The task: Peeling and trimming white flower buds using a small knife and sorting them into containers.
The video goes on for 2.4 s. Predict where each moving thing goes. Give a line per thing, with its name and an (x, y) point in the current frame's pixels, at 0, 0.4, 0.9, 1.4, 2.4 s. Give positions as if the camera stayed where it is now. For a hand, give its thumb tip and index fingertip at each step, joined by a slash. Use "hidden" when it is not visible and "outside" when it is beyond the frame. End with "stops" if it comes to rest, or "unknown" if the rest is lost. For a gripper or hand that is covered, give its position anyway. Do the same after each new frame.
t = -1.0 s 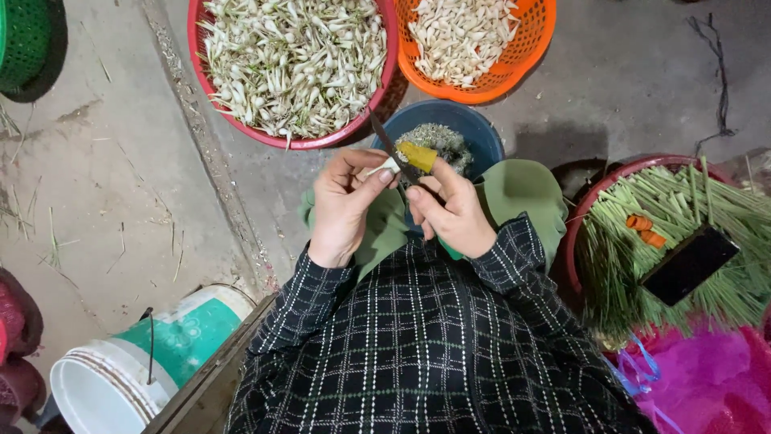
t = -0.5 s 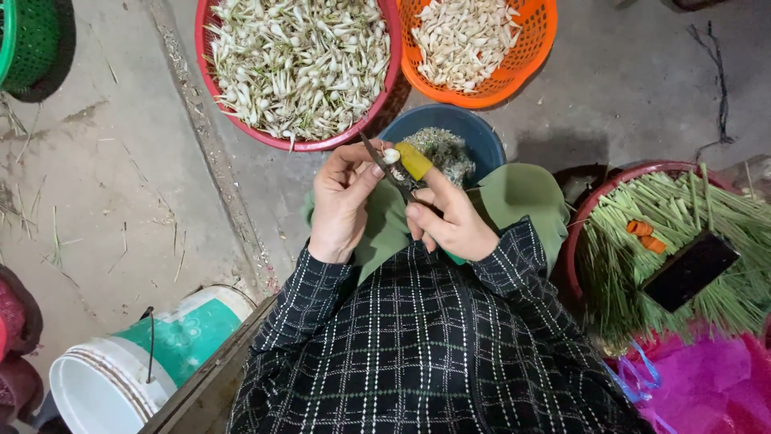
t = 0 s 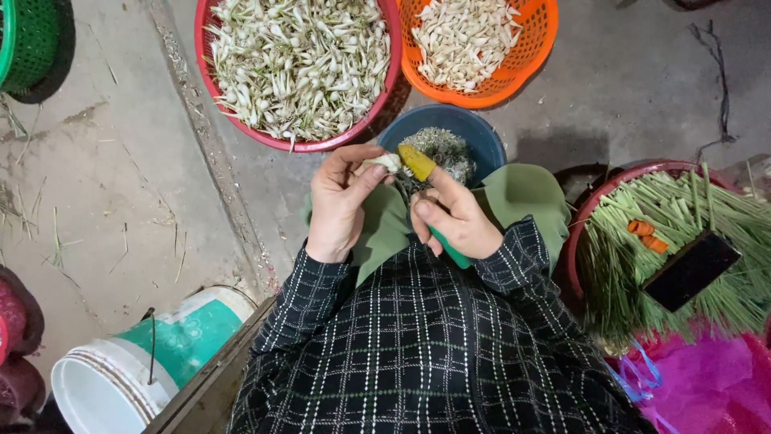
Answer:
left hand: (383, 168)/(377, 150) (383, 164)/(377, 152) (384, 169)/(379, 159) (383, 168)/(378, 153) (379, 166)/(362, 122)

